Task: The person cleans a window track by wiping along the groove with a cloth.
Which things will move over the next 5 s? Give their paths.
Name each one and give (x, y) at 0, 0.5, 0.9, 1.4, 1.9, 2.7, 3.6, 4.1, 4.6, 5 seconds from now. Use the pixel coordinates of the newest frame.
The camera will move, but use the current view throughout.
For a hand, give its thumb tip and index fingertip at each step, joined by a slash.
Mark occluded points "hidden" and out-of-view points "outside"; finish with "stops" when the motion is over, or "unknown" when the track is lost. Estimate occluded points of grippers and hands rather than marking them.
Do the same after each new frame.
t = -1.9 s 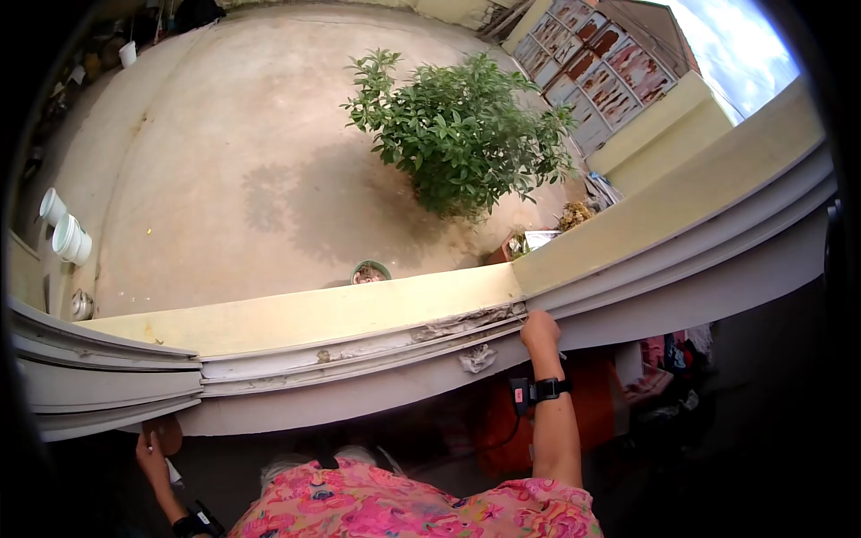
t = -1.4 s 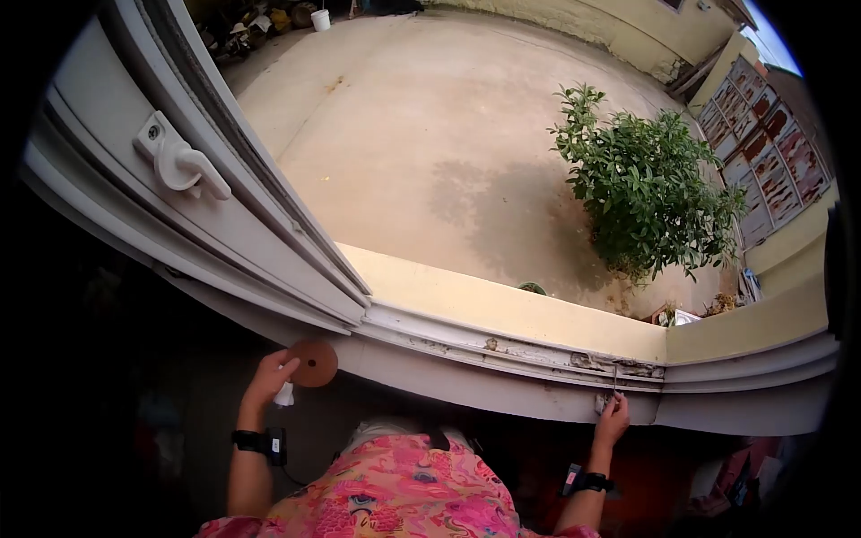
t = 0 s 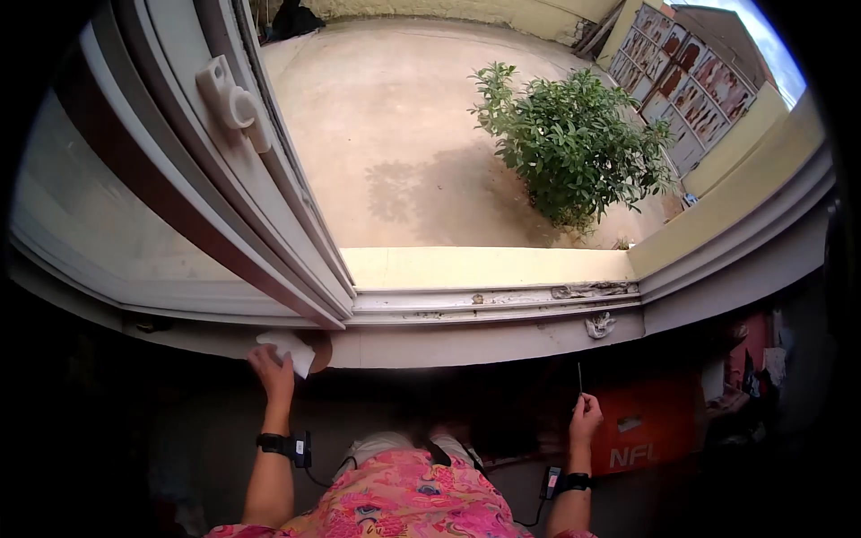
dirty gray wiping cloth: (589, 291) (589, 291) (589, 291) (617, 288) (621, 290) (629, 289) (589, 293) (628, 290) (627, 292) (621, 292)
thin metal tool: (580, 381) (621, 363) (644, 352) (643, 338) hidden hidden hidden hidden hidden hidden
left hand: (286, 357)/(272, 347) (389, 360)/(393, 356) (559, 313)/(570, 309) (619, 285)/(622, 285) (626, 288)/(626, 286) (638, 291)/(638, 291) (604, 292)/(603, 292) (636, 290)/(636, 288) (637, 293)/(637, 291) (629, 291)/(629, 290)
right hand: (582, 397)/(581, 395) (612, 400)/(603, 399) (642, 350)/(629, 351) (643, 337)/(632, 340) stops

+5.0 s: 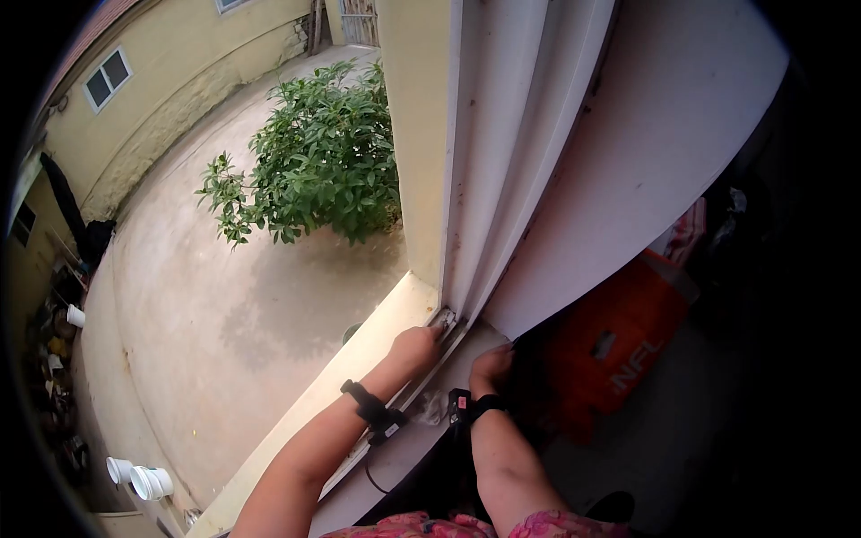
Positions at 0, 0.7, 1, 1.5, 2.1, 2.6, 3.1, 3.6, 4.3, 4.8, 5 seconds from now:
dirty gray wiping cloth: (443, 323) (409, 349) (450, 313) (439, 327) (367, 407) (361, 409) (392, 380) (398, 373) (355, 419) (335, 414) (305, 361)
left hand: (434, 341)/(438, 331) (404, 364)/(407, 359) (443, 328)/(442, 324) (427, 343)/(424, 339) (343, 422)/(350, 413) (327, 453)/(342, 433) (369, 413)/(389, 392) (375, 401)/(394, 380) (349, 442)/(353, 432) (330, 409)/(334, 398) (303, 363)/(303, 349)

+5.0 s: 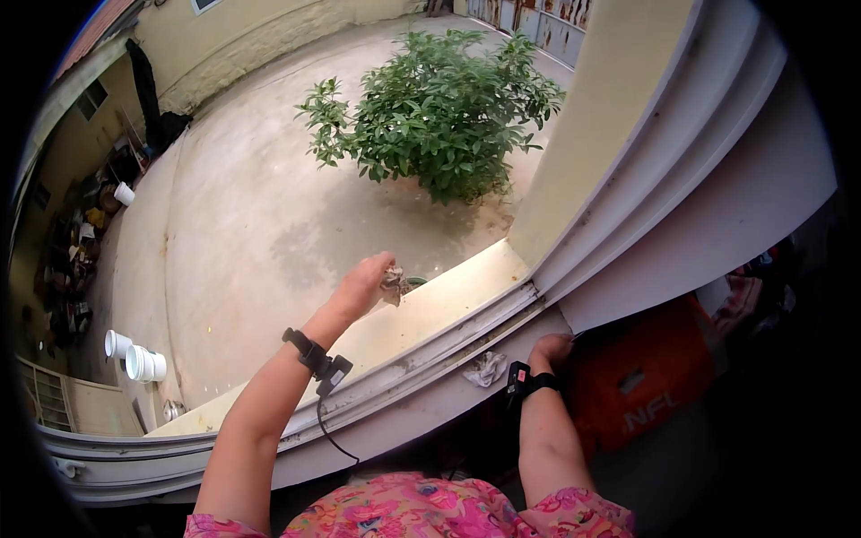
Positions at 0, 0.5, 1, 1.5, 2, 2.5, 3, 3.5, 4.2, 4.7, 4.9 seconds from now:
dirty gray wiping cloth: (393, 284) (375, 278) (378, 292) (507, 288) (501, 291) (534, 282) (473, 322) (421, 349) (365, 323) (330, 321) (331, 326)
left hand: (389, 285)/(396, 271) (364, 267)/(368, 263) (372, 285)/(377, 278) (494, 312)/(496, 305) (496, 304)/(500, 295) (529, 301)/(532, 296) (462, 341)/(463, 339) (412, 372)/(410, 371) (361, 331)/(368, 321) (317, 324)/(323, 313) (320, 333)/(324, 322)

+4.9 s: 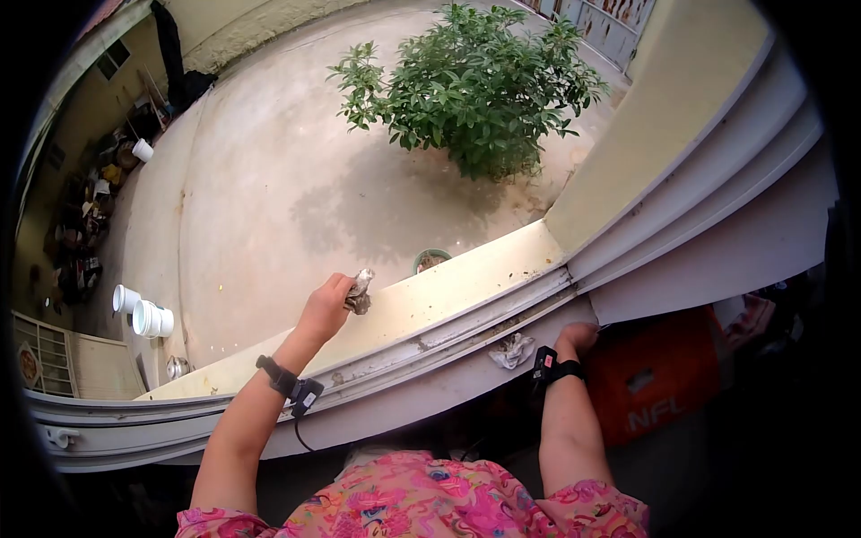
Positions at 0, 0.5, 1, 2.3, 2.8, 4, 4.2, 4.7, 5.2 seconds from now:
dirty gray wiping cloth: (359, 292) (436, 320) (447, 317) (368, 286) (420, 325) (464, 310) (502, 294) (563, 270) (574, 267)
left hand: (347, 298)/(353, 287) (399, 355)/(416, 344) (419, 342)/(443, 332) (358, 291)/(367, 283) (391, 328)/(401, 321) (446, 339)/(449, 333) (488, 321)/(486, 317) (548, 290)/(550, 287) (560, 283)/(572, 277)

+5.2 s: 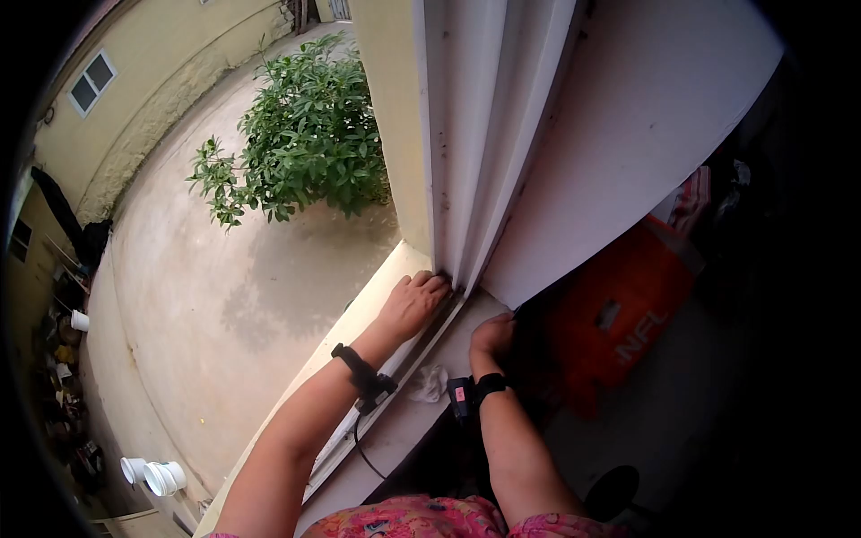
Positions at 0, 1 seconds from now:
dirty gray wiping cloth: (443, 278) (306, 433)
left hand: (435, 302)/(447, 288) (308, 460)/(320, 442)

